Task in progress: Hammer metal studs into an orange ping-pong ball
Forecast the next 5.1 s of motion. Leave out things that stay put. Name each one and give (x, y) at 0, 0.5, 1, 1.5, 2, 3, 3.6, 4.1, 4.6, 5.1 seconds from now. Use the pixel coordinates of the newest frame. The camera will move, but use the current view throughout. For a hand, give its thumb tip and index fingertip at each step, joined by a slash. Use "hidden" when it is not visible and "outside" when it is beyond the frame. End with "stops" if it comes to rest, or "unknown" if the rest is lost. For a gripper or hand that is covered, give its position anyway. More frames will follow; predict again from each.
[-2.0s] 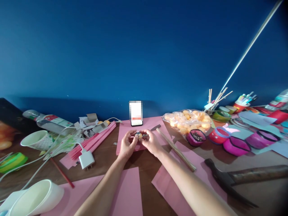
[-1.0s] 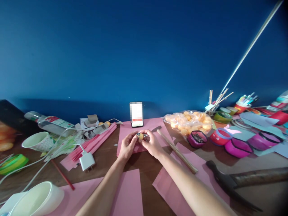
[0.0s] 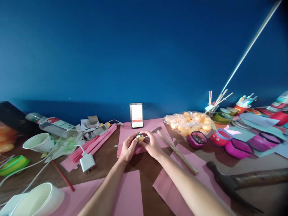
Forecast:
orange ping-pong ball with metal studs: (140, 137) (141, 138) (137, 137) (136, 136) (136, 136) (133, 135) (132, 134) (132, 134) (135, 135) (135, 135)
left hand: (137, 138)/(139, 132) (137, 138)/(139, 132) (137, 137)/(136, 132) (136, 136)/(135, 132) (136, 136)/(135, 132) (132, 135)/(132, 131) (131, 135)/(131, 131) (131, 134)/(131, 131) (135, 136)/(132, 130) (138, 137)/(134, 130)
right hand: (139, 142)/(141, 133) (139, 143)/(141, 134) (139, 143)/(141, 131) (144, 141)/(142, 131) (141, 141)/(141, 132) (143, 145)/(141, 133) (146, 143)/(148, 145) (149, 140)/(150, 142) (152, 134)/(149, 132) (149, 137)/(146, 134)

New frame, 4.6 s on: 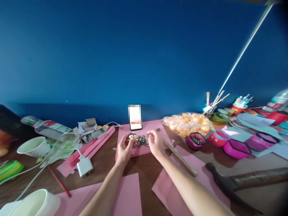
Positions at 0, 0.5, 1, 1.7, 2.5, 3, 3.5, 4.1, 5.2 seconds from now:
left hand: (133, 138)/(131, 132) (136, 140)/(132, 132) (134, 138)/(130, 131) (138, 141)/(134, 133) (139, 141)/(135, 133) (139, 142)/(135, 133) (139, 143)/(135, 134) stops
right hand: (151, 136)/(148, 134) (148, 139)/(145, 136) (150, 140)/(145, 137) (150, 139)/(147, 138) (145, 137)/(143, 138) (143, 138)/(141, 138) (141, 140)/(140, 141) (141, 140)/(140, 142) (140, 141)/(140, 144)

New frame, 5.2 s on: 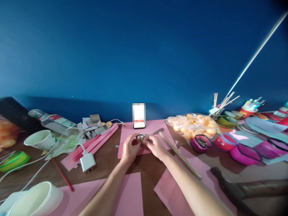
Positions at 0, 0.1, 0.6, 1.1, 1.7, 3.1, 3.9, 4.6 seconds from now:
right hand: (144, 140)/(143, 143) (144, 140)/(143, 143) (144, 141)/(144, 143) (144, 141)/(145, 143) (145, 141)/(146, 144) (144, 138)/(145, 137) (144, 141)/(144, 134) (146, 139)/(142, 131)

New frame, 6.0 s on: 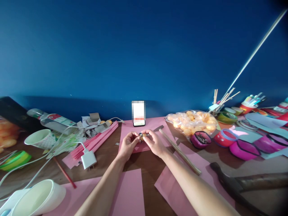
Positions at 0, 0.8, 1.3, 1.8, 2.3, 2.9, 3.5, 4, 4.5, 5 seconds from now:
left hand: (140, 137)/(138, 136) (140, 138)/(139, 133) (139, 138)/(139, 135) (140, 138)/(140, 134) (140, 138)/(140, 135) (141, 139)/(140, 135) (142, 138)/(141, 135) (143, 140)/(141, 136) (143, 139)/(142, 131) (142, 138)/(142, 130)

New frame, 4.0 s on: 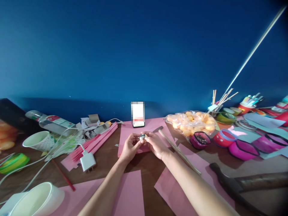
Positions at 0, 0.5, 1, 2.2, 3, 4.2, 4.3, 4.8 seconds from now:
left hand: (143, 141)/(141, 137) (143, 140)/(142, 132) (142, 139)/(142, 131) (137, 136)/(140, 131) (136, 135)/(140, 131) (142, 140)/(141, 131) stops

